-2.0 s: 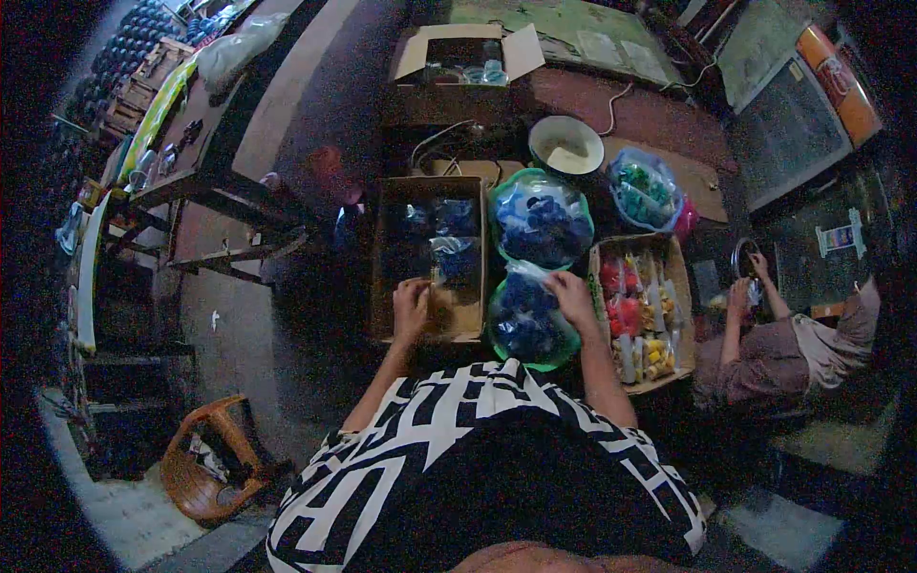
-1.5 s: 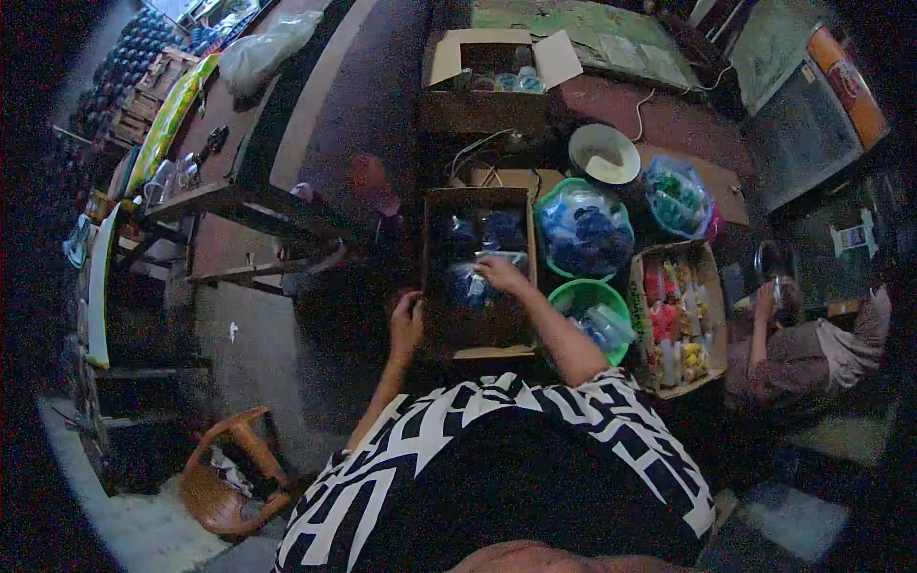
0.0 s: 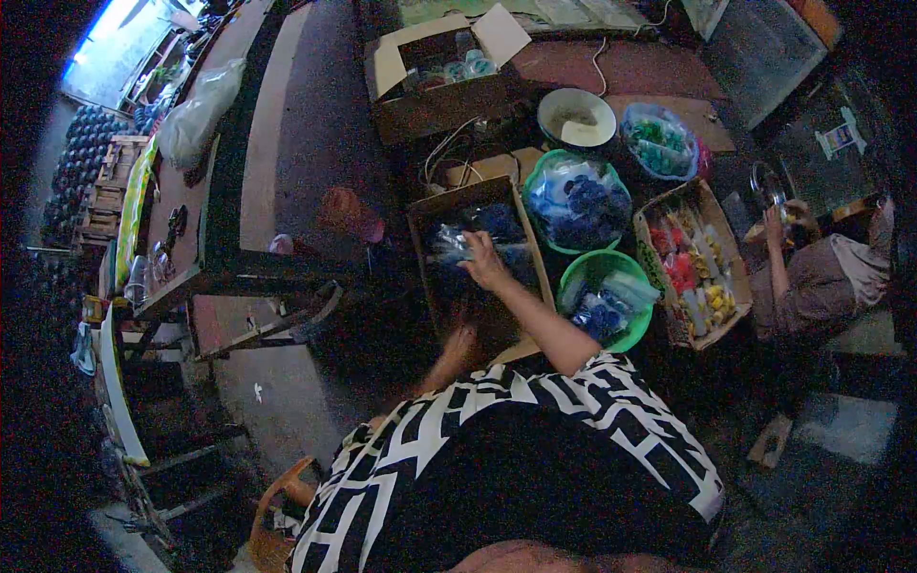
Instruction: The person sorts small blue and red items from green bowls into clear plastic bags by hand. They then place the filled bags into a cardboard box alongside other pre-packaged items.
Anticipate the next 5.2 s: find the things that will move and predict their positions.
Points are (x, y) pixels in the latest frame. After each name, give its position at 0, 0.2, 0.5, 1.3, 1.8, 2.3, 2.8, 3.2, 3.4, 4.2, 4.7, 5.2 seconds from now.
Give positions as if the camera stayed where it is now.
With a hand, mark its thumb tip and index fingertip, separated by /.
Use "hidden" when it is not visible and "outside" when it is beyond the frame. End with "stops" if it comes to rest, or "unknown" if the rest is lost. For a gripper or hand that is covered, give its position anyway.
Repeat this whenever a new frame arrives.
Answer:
clear bag of blue items: (454, 246) (456, 244) (462, 243) (482, 267) (511, 277) (602, 301) (605, 274) stops
clear bag of blue items: (453, 269) (454, 273) (455, 275) (456, 268) (454, 261) (454, 270) (491, 270) (510, 316) (534, 306) (621, 317) (615, 317) (522, 305)
left hand: (484, 336)/(476, 319) (478, 336)/(473, 320) (473, 336)/(472, 320) (470, 282)/(480, 286) (464, 285)/(472, 286) (465, 294)/(465, 293) (503, 306)/(486, 284) (490, 310)/(480, 288) (518, 309)/(515, 308) (607, 322)/(603, 309) (602, 305)/(595, 307) (479, 307)/(474, 301)
right hand: (464, 257)/(466, 237) (471, 253)/(477, 237) (476, 253)/(483, 232) (489, 271)/(487, 258) (537, 267)/(527, 255) (627, 276)/(633, 262) (500, 277)/(502, 256) (529, 294)/(514, 286) (550, 285)/(542, 274) (634, 317)/(635, 304) (625, 290)/(622, 289) (531, 279)/(533, 278)

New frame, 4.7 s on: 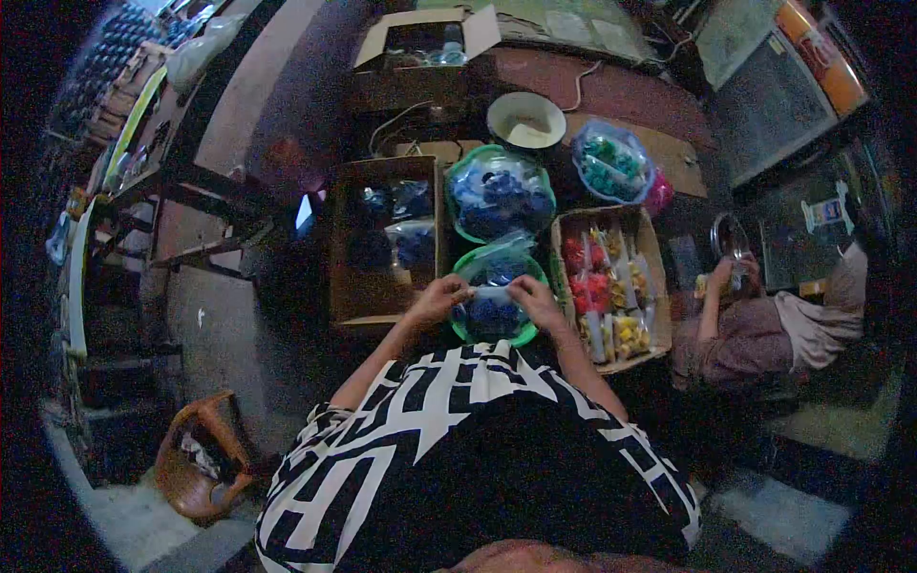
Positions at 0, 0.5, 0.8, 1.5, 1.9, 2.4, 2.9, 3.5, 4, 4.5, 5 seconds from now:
clear bag of blue items: (490, 308) (405, 272) (373, 243) (390, 238) (387, 236) (381, 240) (462, 277) (493, 314) (445, 285) (396, 243) (391, 239)
left hand: (473, 290)/(469, 292) (365, 262)/(367, 258) (342, 265)/(340, 252) (378, 260)/(378, 238) (372, 260)/(373, 240) (388, 242)/(383, 229) (444, 243)/(445, 245) (473, 300)/(473, 293) (429, 271)/(425, 270) (382, 238)/(373, 213) (385, 249)/(375, 220)
right hand: (509, 286)/(509, 285) (418, 250)/(422, 251) (387, 223)/(393, 219) (409, 228)/(419, 210) (403, 235)/(418, 216) (397, 247)/(410, 237) (477, 274)/(482, 261) (508, 313)/(513, 303) (458, 269)/(461, 260) (408, 222)/(413, 224) (414, 209)/(418, 209)

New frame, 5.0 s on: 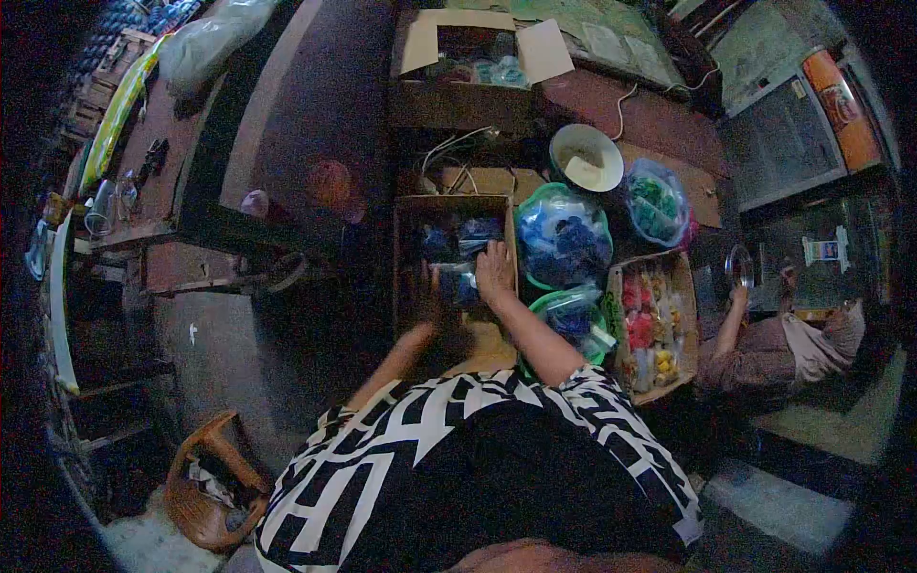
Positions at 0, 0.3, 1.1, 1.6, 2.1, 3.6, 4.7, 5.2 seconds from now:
clear bag of blue items: (456, 284) (459, 284) (475, 279) (487, 296) (487, 296) (487, 296) (487, 296) hidden
clear bag of red items: (639, 329) (639, 329) (639, 329) (639, 329) (640, 331) (619, 336) (457, 308) (479, 281)
left hand: (446, 293)/(437, 262) (445, 298)/(439, 265) (489, 279)/(485, 253) (574, 314)/(586, 294) (583, 312)/(585, 305) (622, 339)/(610, 305) (460, 312)/(455, 297) (479, 281)/(477, 267)
right hand: (483, 253)/(486, 252) (485, 261)/(486, 251) (617, 335)/(619, 329) (641, 340)/(651, 332) (644, 334)/(658, 327) (634, 314)/(629, 313) (822, 422)/(834, 400) unknown

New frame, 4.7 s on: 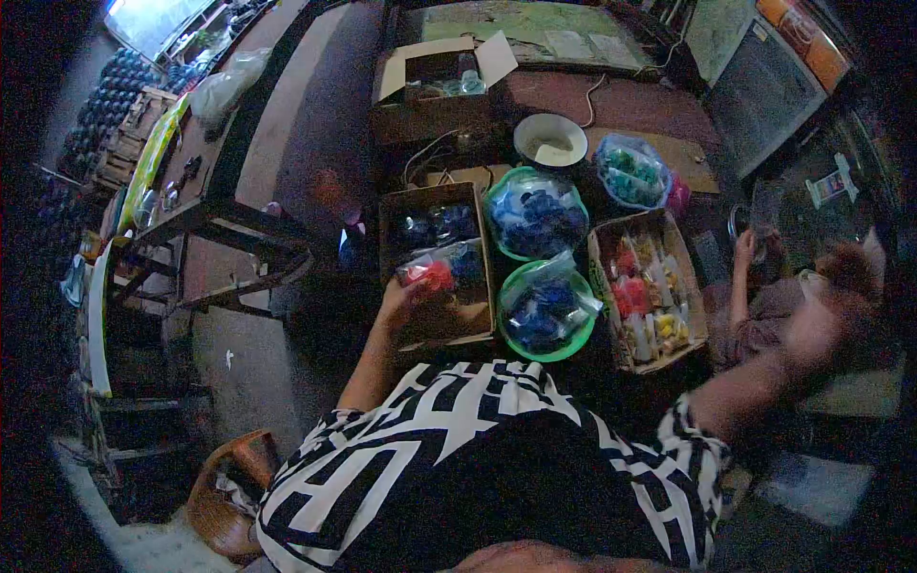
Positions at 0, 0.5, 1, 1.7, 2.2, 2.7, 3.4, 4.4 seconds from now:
clear bag of red items: (427, 275) (449, 254) stops
clear bag of red items: (630, 297) (630, 297) (630, 297) (630, 297) (630, 297) (626, 293) (647, 292) (579, 290)
left hand: (428, 277)/(426, 267) (448, 253)/(448, 244) (453, 250)/(436, 229) (469, 256)/(456, 237) (450, 294)/(444, 283) (506, 266)/(507, 256) (608, 301)/(611, 294) (560, 290)/(558, 293)

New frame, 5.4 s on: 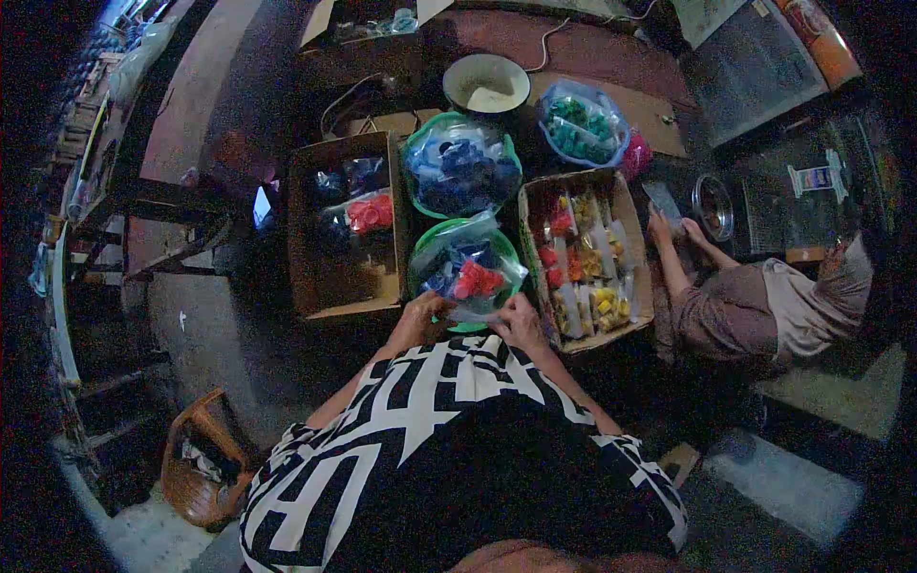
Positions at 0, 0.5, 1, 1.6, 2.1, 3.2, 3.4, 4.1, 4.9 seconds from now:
clear bag of red items: (476, 286) (476, 289) (476, 288) (470, 290) (470, 291) (461, 291) (441, 298) (348, 283) (337, 216)
left hand: (451, 318)/(452, 301) (442, 307)/(441, 303) (452, 302)/(451, 289) (444, 293)/(441, 292) (445, 301)/(444, 296) (437, 288)/(440, 276) (420, 299)/(422, 284) (326, 254)/(330, 260) (328, 196)/(326, 187)
right hand: (493, 323)/(494, 310) (497, 319)/(495, 312) (492, 317)/(496, 302) (498, 306)/(496, 303) (491, 310)/(494, 304) (481, 281)/(482, 278) (464, 277)/(463, 277) (376, 260)/(378, 260) (455, 293)/(457, 287)

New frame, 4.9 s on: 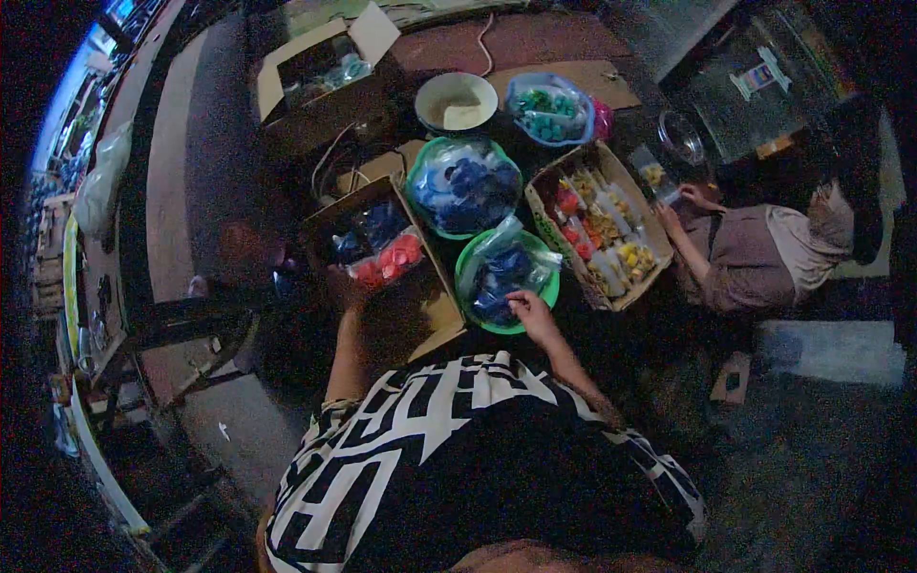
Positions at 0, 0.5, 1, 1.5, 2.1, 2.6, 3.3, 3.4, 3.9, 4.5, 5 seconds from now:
clear bag of red items: (576, 238) (576, 238) (576, 238) (578, 226) (543, 261) (533, 284) (525, 294) (524, 293) (528, 304) (500, 306) (349, 263)
left hand: (351, 256)/(344, 249) (360, 257)/(349, 246) (379, 268)/(367, 254) (487, 252)/(477, 233) (541, 259)/(525, 227) (521, 280)/(516, 260) (503, 298)/(499, 289) (504, 295)/(500, 288) (506, 292)/(504, 289) (493, 301)/(483, 291) (325, 246)/(328, 246)
right hand: (511, 299)/(509, 293) (546, 288)/(544, 281) (593, 236)/(597, 230) (595, 216)/(594, 211) (558, 258)/(559, 248) (541, 280)/(536, 262) (549, 287)/(545, 279) (547, 283)/(543, 277) (545, 294)/(544, 285) (512, 274)/(507, 275) (500, 290)/(497, 284)

